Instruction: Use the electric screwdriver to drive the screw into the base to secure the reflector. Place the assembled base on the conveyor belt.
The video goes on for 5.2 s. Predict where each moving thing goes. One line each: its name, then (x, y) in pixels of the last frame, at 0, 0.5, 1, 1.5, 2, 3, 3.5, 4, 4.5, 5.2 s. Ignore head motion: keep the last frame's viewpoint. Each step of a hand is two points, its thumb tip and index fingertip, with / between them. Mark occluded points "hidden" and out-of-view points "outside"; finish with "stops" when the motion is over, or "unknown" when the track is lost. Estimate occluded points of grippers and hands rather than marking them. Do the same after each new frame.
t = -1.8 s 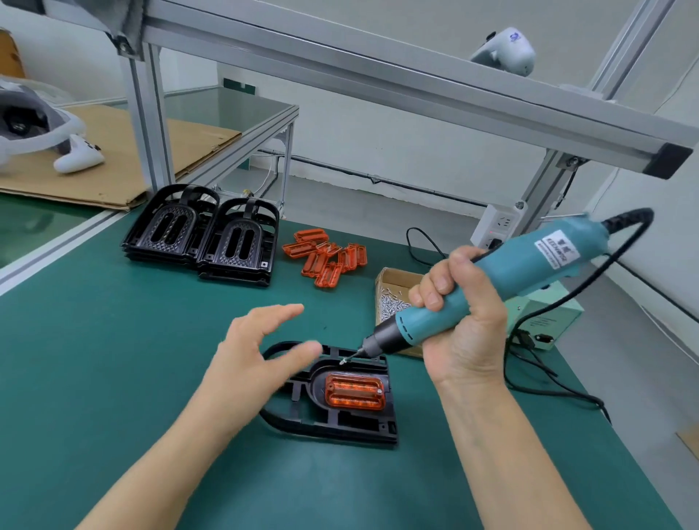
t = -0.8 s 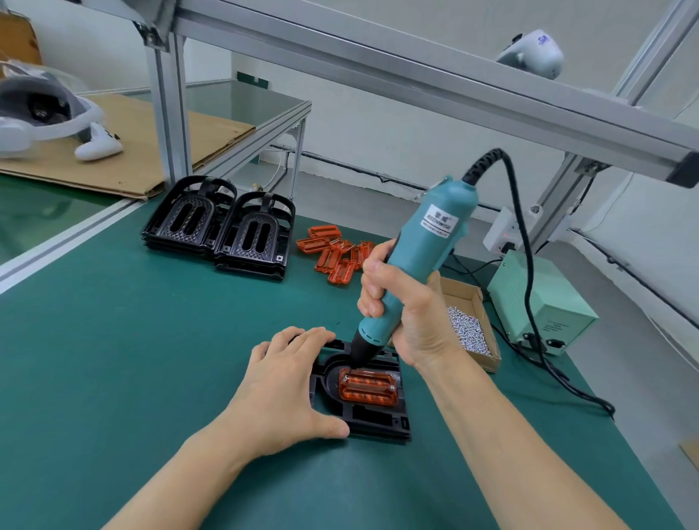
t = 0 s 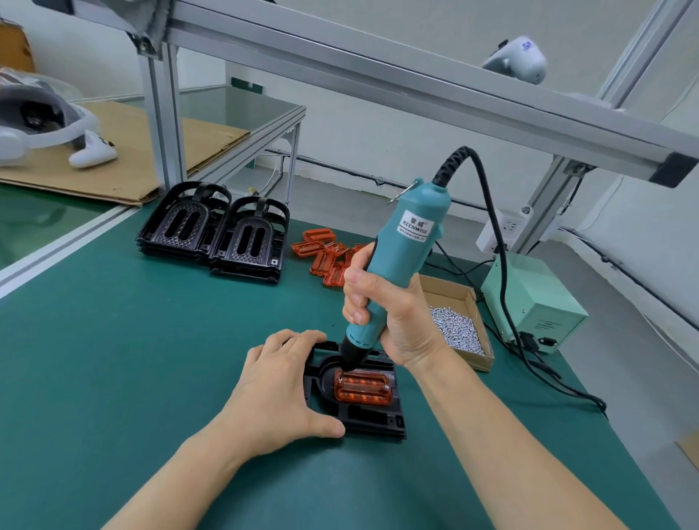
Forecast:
teal electric screwdriver: (393, 268) (404, 278) (507, 278) (566, 369) (538, 399) (534, 395) stops
black base with orange reflector: (340, 390) (339, 389) (341, 387) (346, 386) (346, 385) (347, 386) (344, 385) (343, 384) (333, 355) (301, 331)
left hand: (347, 427)/(330, 325) (344, 433)/(326, 327) (344, 433)/(324, 328) (346, 430)/(324, 330) (345, 424)/(325, 330) (346, 426)/(326, 328) (345, 431)/(326, 328) (346, 429)/(327, 328) (322, 386)/(287, 300) (297, 353)/(279, 319)
right hand: (339, 275)/(356, 281) (351, 288)/(363, 286) (458, 249)/(476, 264) (534, 332)/(548, 342) (502, 364)/(533, 371) (438, 348)/(472, 307) (348, 439)/(354, 329) (344, 437)/(347, 329) (329, 408)/(354, 312) (274, 384)/(340, 295)

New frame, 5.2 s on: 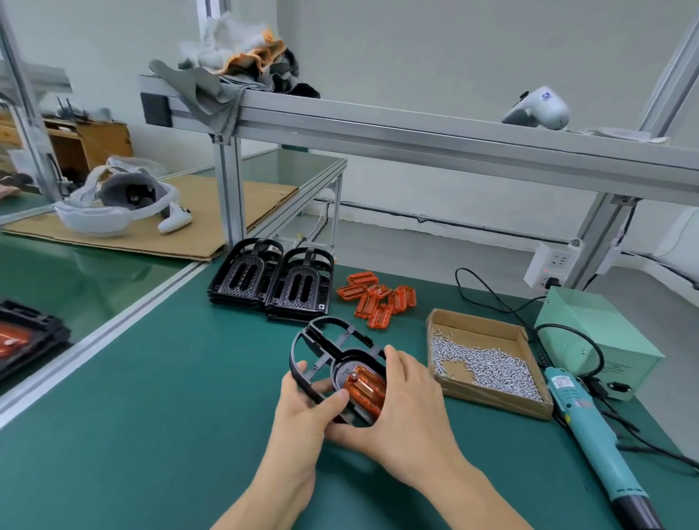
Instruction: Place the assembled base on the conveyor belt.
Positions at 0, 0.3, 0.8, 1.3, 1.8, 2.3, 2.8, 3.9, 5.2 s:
black base with orange reflector: (346, 374) (322, 384) (220, 382) (17, 406) outside outside outside outside hidden
left hand: (343, 395)/(326, 361) (304, 386)/(301, 358) (218, 384)/(171, 348) (40, 417)/outside outside outside outside (80, 405)/(83, 329) (271, 344)/(265, 291)
right hand: (323, 425)/(382, 338) (353, 372)/(357, 337) (264, 378)/(275, 339) (91, 387)/(104, 343) outside outside outside (199, 367)/(212, 324) (329, 294)/(329, 307)

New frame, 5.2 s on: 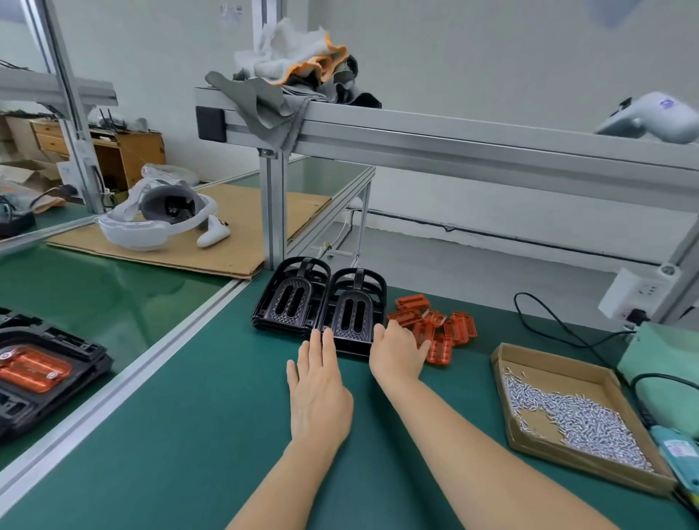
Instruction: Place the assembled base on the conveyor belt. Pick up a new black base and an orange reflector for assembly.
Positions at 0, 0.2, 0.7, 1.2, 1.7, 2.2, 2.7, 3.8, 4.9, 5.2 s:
black plastic base: (354, 307) (354, 306) (385, 320) (449, 386) (462, 455) (477, 503) (485, 518) (483, 517) outside outside
orange reflector: (440, 350) (440, 350) (440, 350) (440, 350) (440, 350) (440, 350) (440, 350) (435, 354) (553, 485) (576, 501)
left hand: (324, 381)/(317, 321) (321, 382)/(318, 320) (322, 378)/(318, 321) (372, 364)/(365, 355) (421, 413)/(420, 397) (421, 456)/(446, 419) (424, 460)/(445, 427) (422, 464)/(445, 428) (524, 472)/(532, 437) (542, 507)/(535, 460)
right hand: (385, 324)/(382, 337) (393, 325)/(383, 340) (436, 313)/(423, 326) (516, 376)/(503, 374) outside/(527, 492) outside (518, 495)/(510, 492) (450, 351)/(452, 352) (573, 487)/(576, 477) (627, 497)/(605, 473)

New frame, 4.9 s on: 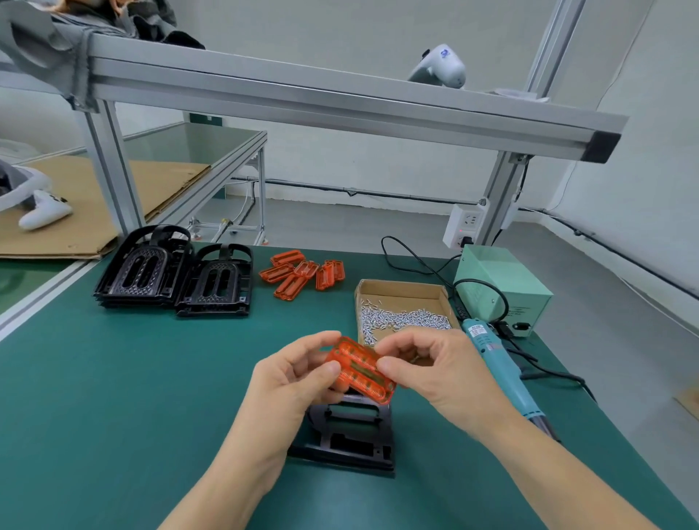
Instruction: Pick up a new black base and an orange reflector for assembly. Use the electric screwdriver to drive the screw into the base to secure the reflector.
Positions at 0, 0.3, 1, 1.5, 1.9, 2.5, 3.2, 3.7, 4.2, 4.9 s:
teal electric screwdriver: (507, 377) (507, 377) (507, 377) (507, 377) (507, 377) (507, 377) (507, 377) (507, 377) (510, 382) (553, 303)
black plastic base: (333, 429) (333, 429) (333, 429) (333, 429) (341, 405) (335, 404) (336, 411) stops
orange reflector: (360, 370) (369, 376) (353, 383) (377, 397) (374, 393) (366, 384) (357, 405) stops
left hand: (337, 367)/(345, 339) (342, 386)/(346, 356) (341, 355)/(356, 343) (358, 408)/(353, 336) (359, 448)/(340, 348) (376, 397)/(364, 354) (357, 403)/(359, 366) (356, 393)/(364, 366) (337, 369)/(355, 360) (406, 336)/(419, 340)
right hand: (375, 368)/(372, 359) (395, 360)/(386, 349) (367, 398)/(363, 369) (397, 373)/(388, 369) (403, 382)/(394, 376) (396, 370)/(389, 370) (392, 410)/(387, 411) (387, 401)/(385, 392) (485, 385)/(510, 361) (496, 307)/(519, 292)

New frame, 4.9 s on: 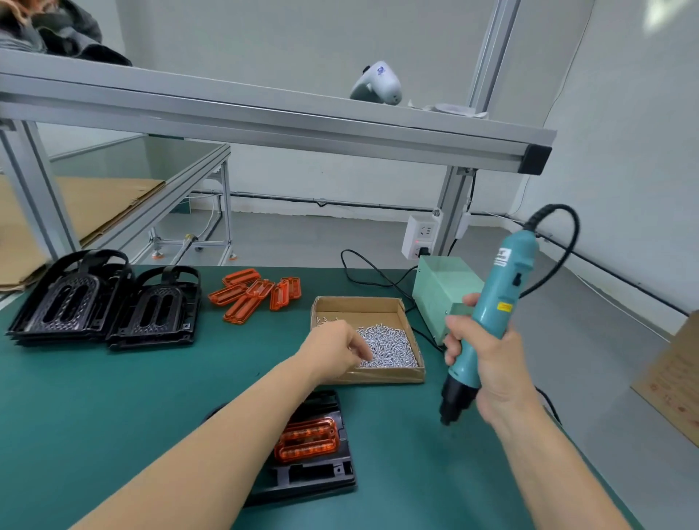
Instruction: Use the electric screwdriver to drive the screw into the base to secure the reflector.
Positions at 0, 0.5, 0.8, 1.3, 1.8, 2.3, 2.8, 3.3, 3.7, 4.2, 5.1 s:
teal electric screwdriver: (491, 317) (484, 322) (484, 325) (482, 318) (468, 312) (449, 314) (447, 318) (448, 320) (419, 320) (382, 324) (347, 324)
small silver screw: hidden hidden hidden (326, 345) (314, 366) (318, 380) (322, 384) (327, 382) (335, 413) (336, 426) (333, 431)
left hand: (360, 355)/(373, 358) (365, 361)/(370, 364) (359, 345)/(367, 341) (320, 350)/(330, 341) (299, 380)/(307, 367) (303, 393)/(308, 387) (310, 397)/(317, 391) (314, 396)/(323, 384) (317, 431)/(332, 413) (331, 479)/(342, 430) (332, 478)/(341, 430)
right hand: (441, 323)/(462, 306) (435, 318)/(456, 311) (434, 322)/(455, 315) (433, 308)/(458, 304) (419, 297)/(445, 288) (411, 285)/(435, 280) (408, 290)/(432, 283) (411, 297)/(431, 289) (380, 316)/(398, 302) (350, 326)/(363, 314) (321, 335)/(331, 315)

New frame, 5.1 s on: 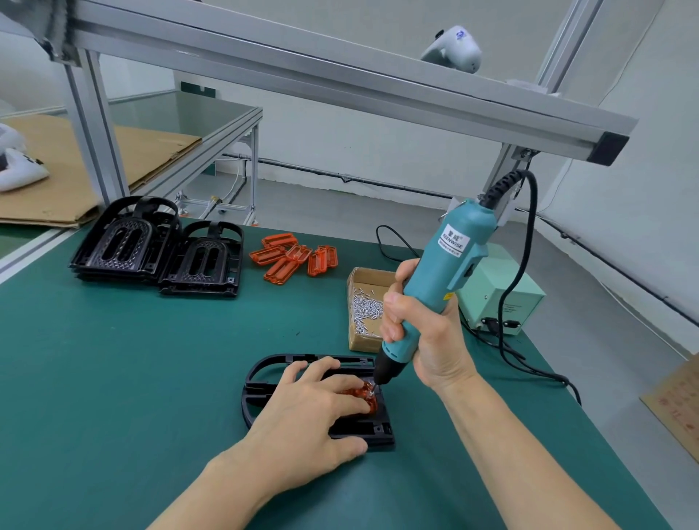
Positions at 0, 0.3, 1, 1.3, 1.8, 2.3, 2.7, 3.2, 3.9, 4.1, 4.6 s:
teal electric screwdriver: (435, 286) (432, 288) (482, 275) (540, 301) (559, 329) (547, 328) (551, 328) (558, 321) (583, 304) (580, 306) (577, 305)
small silver screw: hidden hidden hidden hidden hidden hidden hidden (370, 313) (371, 353) stops
left hand: (373, 435)/(380, 394) (372, 435)/(381, 393) (372, 437)/(381, 395) (383, 435)/(385, 396) (374, 316)/(377, 318) (363, 315)/(365, 323) (382, 309)/(383, 315) (369, 320)/(370, 313) (367, 361)/(372, 359) stops
right hand: (383, 299)/(395, 281) (381, 309)/(391, 301) (429, 281)/(439, 265) (485, 291)/(504, 283) (510, 307)/(531, 308) (496, 308)/(517, 306) (498, 310)/(520, 309) (505, 300)/(526, 298) (516, 280)/(542, 277) (515, 281)/(538, 276) (512, 282)/(535, 277)

